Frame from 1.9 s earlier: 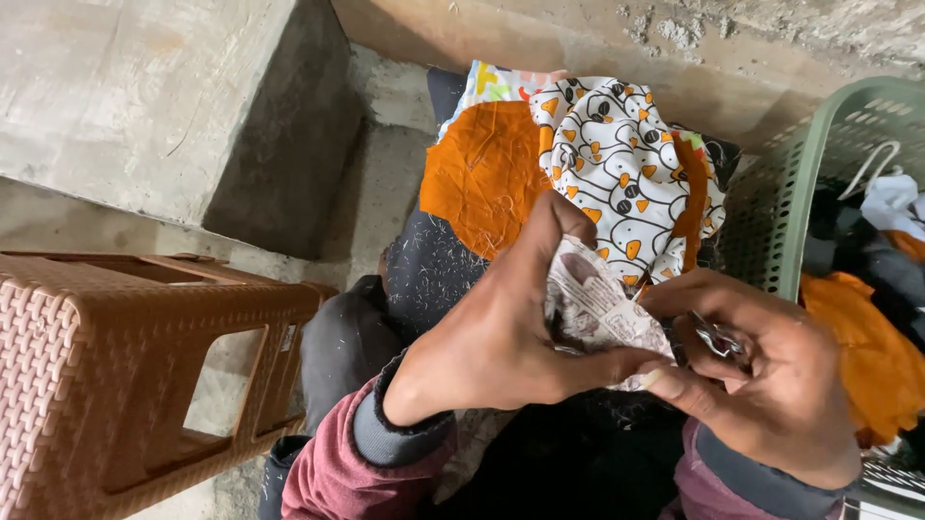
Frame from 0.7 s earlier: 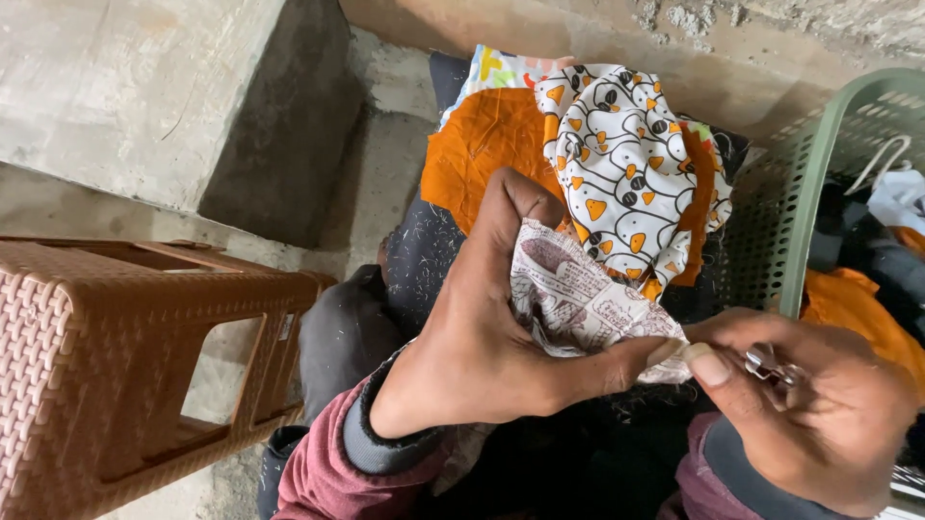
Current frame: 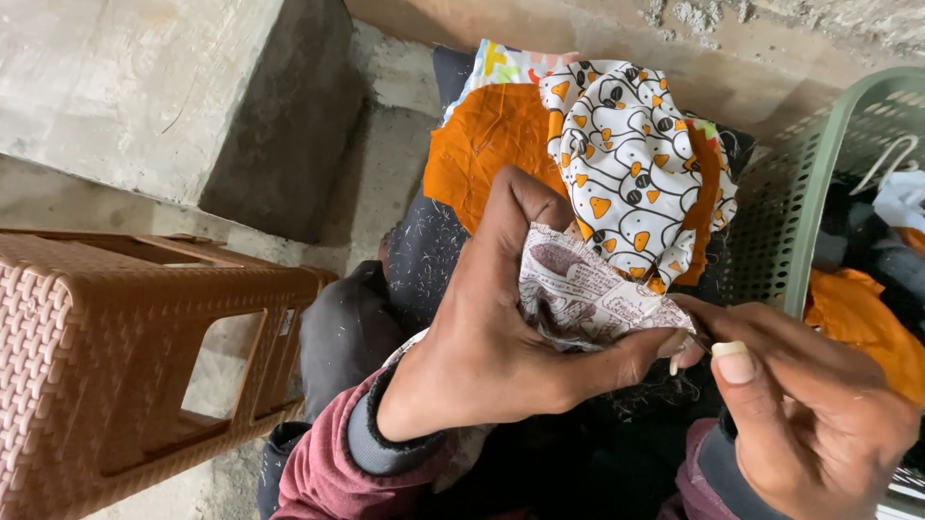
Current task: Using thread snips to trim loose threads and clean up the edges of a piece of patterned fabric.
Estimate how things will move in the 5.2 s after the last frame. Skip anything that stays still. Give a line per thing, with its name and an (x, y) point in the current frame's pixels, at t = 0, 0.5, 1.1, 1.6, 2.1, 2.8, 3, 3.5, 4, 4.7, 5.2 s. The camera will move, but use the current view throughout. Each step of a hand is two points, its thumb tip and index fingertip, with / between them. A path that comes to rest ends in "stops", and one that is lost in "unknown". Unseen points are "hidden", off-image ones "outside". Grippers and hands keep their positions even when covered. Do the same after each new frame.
white fabric with maroon print: (590, 296) (591, 296) (590, 297) (591, 293) (590, 283) (590, 293) (595, 293) (598, 291) (615, 372) (651, 308) (645, 305)
metal thread snips: (704, 342) (700, 340) (699, 340) (702, 340) (747, 348) (762, 357) (767, 366) (779, 383) (818, 367) (839, 378) (823, 381)
left hand: (666, 337)/(560, 246) (664, 336)/(567, 246) (673, 344)/(565, 244) (676, 342)/(568, 246) (662, 319)/(563, 234) (665, 327)/(581, 238) (674, 334)/(585, 236) (673, 329)/(600, 220) (650, 356)/(659, 321) (736, 340)/(715, 289) (739, 340)/(693, 298)
right hand: (718, 337)/(688, 291) (716, 328)/(688, 315) (722, 333)/(687, 360) (722, 336)/(693, 352) (654, 334)/(700, 314) (698, 342)/(700, 340) (705, 354)/(703, 349) (713, 352)/(704, 349) (750, 350)/(737, 337) (764, 350)/(759, 348) (756, 341)/(753, 339)

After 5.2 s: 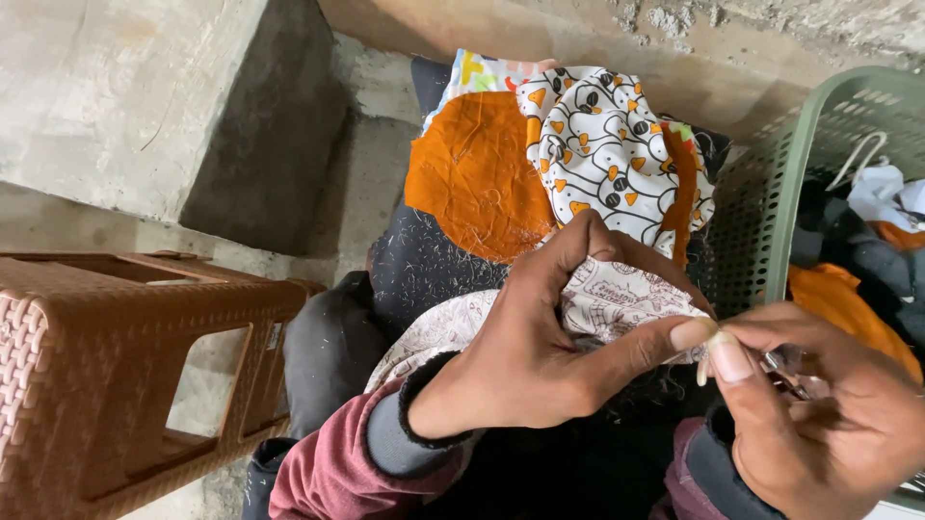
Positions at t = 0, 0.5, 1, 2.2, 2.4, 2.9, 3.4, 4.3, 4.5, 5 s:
metal thread snips: (788, 371) (762, 359) (706, 352) (694, 343) (694, 343) (694, 340) (691, 337) stops
left hand: (696, 334)/(654, 294) (675, 324)/(621, 285) (676, 354)/(590, 302) (674, 357)/(618, 302) (672, 355)/(623, 302) (673, 354)/(622, 304) (673, 351)/(626, 298) (678, 367)/(619, 298) (674, 364)/(615, 298) (673, 374)/(630, 294)
right hand: (724, 334)/(722, 333) (725, 338)/(708, 346) (731, 341)/(682, 336) (718, 327)/(690, 364) (719, 327)/(730, 405) (715, 324)/(720, 391) (709, 324)/(714, 390) (708, 320)/(690, 390) (705, 318)/(683, 374) (704, 321)/(678, 352)

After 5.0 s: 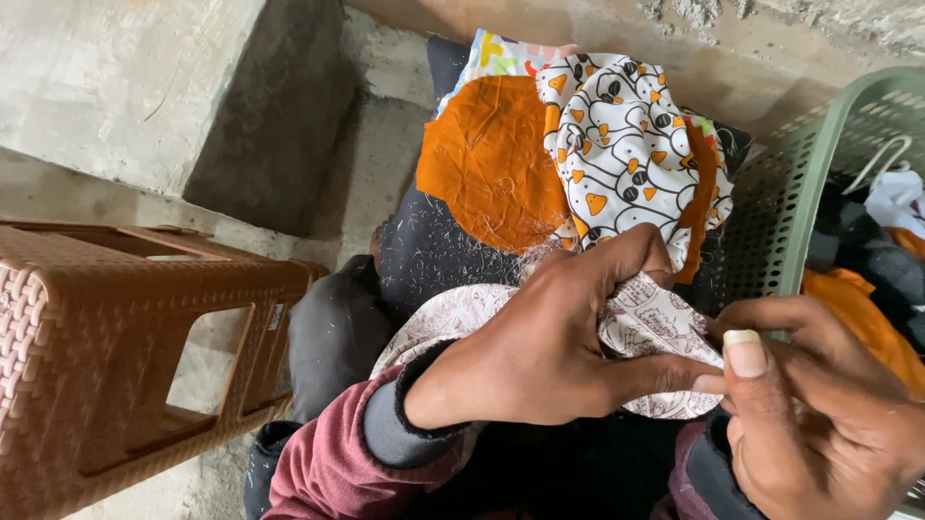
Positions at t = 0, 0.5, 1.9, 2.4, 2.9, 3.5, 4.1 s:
white fabric with maroon print: (650, 326) (650, 330) (641, 342) (634, 323) (632, 320) (631, 324) (625, 324)
metal thread snips: (714, 344) (714, 345) (785, 366) (810, 372) (821, 376) (711, 349) (703, 347)
left hand: (712, 386)/(667, 298) (708, 386)/(663, 304) (692, 435)/(627, 321) (689, 365)/(679, 315) (707, 368)/(689, 315) (700, 375)/(642, 318) (696, 372)/(631, 308)
right hand: (737, 328)/(705, 359) (736, 334)/(710, 340) (707, 348)/(726, 346) (721, 361)/(740, 350) (727, 360)/(748, 349) (755, 361)/(739, 329) (731, 342)/(710, 396)

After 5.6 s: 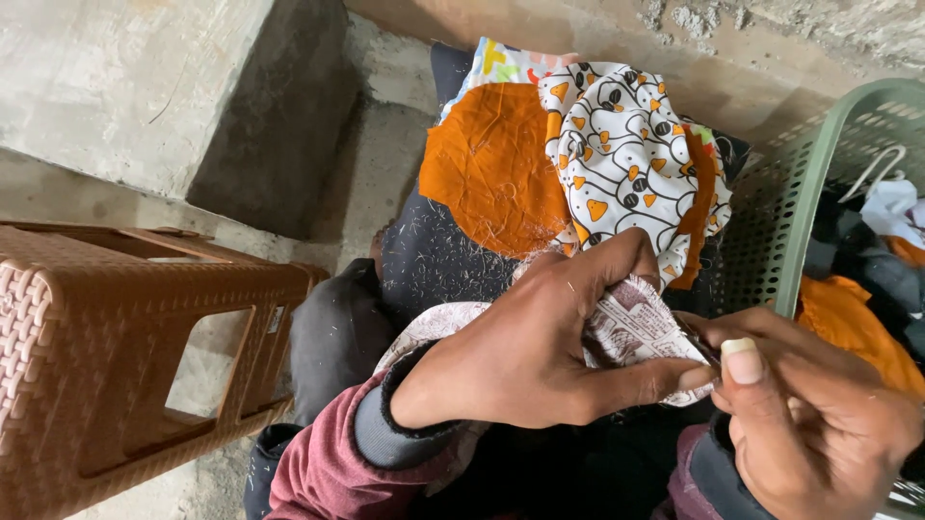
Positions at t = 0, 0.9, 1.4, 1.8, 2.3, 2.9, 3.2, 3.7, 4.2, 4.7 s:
white fabric with maroon print: (636, 329) (637, 335) (637, 332) (638, 330) (633, 323) (630, 311) (634, 312) (637, 335) (633, 332) (630, 327)
metal thread snips: (702, 348) (692, 347) (691, 339) (709, 341) (739, 364) (786, 356) (785, 362) (745, 352) (711, 356) (707, 353)
left hand: (697, 378)/(640, 311) (692, 380)/(633, 321) (687, 373)/(636, 321) (694, 376)/(653, 309) (684, 373)/(638, 310) (697, 344)/(643, 302) (711, 348)/(638, 304) (705, 376)/(638, 319) (705, 370)/(635, 314) (699, 368)/(627, 309)
right hand: (736, 337)/(707, 377) (717, 342)/(733, 364) (720, 334)/(726, 363) (743, 337)/(726, 330) (678, 343)/(701, 351) (710, 344)/(738, 323) (709, 348)/(745, 320) (783, 357)/(734, 323) (745, 360)/(718, 334) (729, 352)/(698, 335)

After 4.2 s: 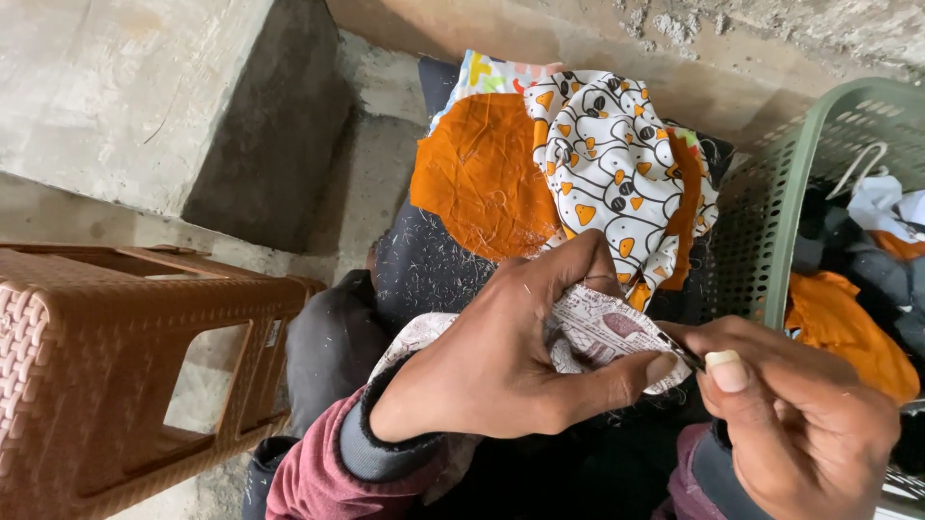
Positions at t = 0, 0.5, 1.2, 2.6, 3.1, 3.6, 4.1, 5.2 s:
white fabric with maroon print: (600, 332) (598, 327) (599, 324) (605, 326) (607, 330) (607, 328) (611, 323) (603, 306)
metal thread snips: (685, 354) (680, 351) (680, 349) (680, 345) (676, 343) (680, 345) (671, 335) (714, 360)
left hand: (666, 366)/(602, 315) (661, 364)/(594, 310) (659, 362)/(594, 308) (667, 368)/(602, 302) (666, 371)/(601, 308) (663, 373)/(610, 302) (669, 372)/(613, 300) (664, 348)/(616, 297)
right hand: (716, 357)/(693, 332) (700, 349)/(672, 334) (695, 340)/(674, 343) (692, 340)/(681, 363) (692, 337)/(678, 371) (699, 333)/(674, 376) (690, 327)/(681, 386) (642, 370)/(654, 299)

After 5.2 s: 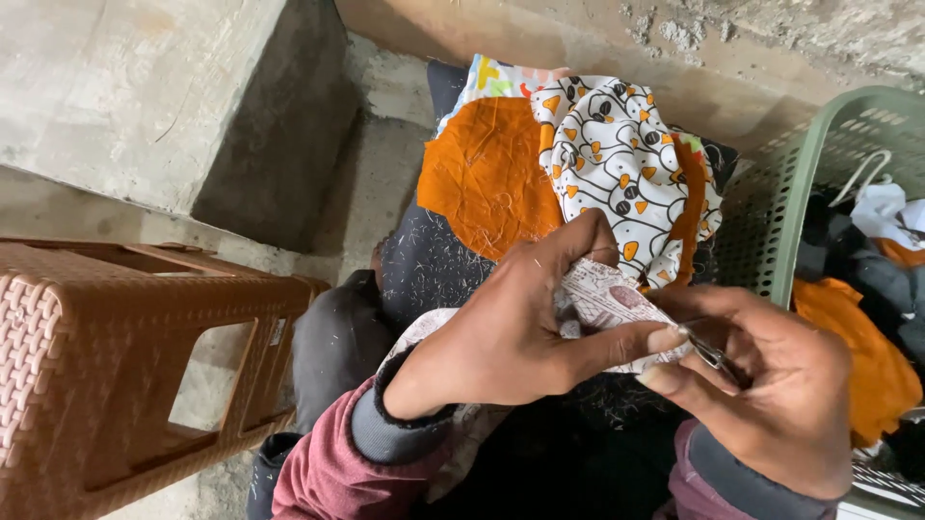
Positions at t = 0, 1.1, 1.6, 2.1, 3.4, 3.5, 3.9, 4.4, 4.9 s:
white fabric with maroon print: (607, 303) (607, 347) (617, 340) (631, 333) (600, 316) (598, 316) (597, 315) stops
metal thread snips: (715, 358) (807, 331) (878, 304) (888, 294) (712, 367) (710, 366) (709, 364) stops
left hand: (668, 342)/(621, 293) (632, 271)/(623, 258) (613, 300)/(610, 294) (628, 259)/(606, 276) (664, 356)/(584, 292) (667, 360)/(588, 295) (658, 352)/(585, 292) (653, 351)/(572, 288) (653, 354)/(571, 290)
right hand: (645, 367)/(657, 299) (744, 315)/(748, 333) (816, 294)/(814, 280) (827, 294)/(818, 280) (739, 366)/(707, 379) (741, 364)/(693, 354) (739, 359)/(696, 374) (738, 348)/(694, 365) (735, 347)/(706, 402)

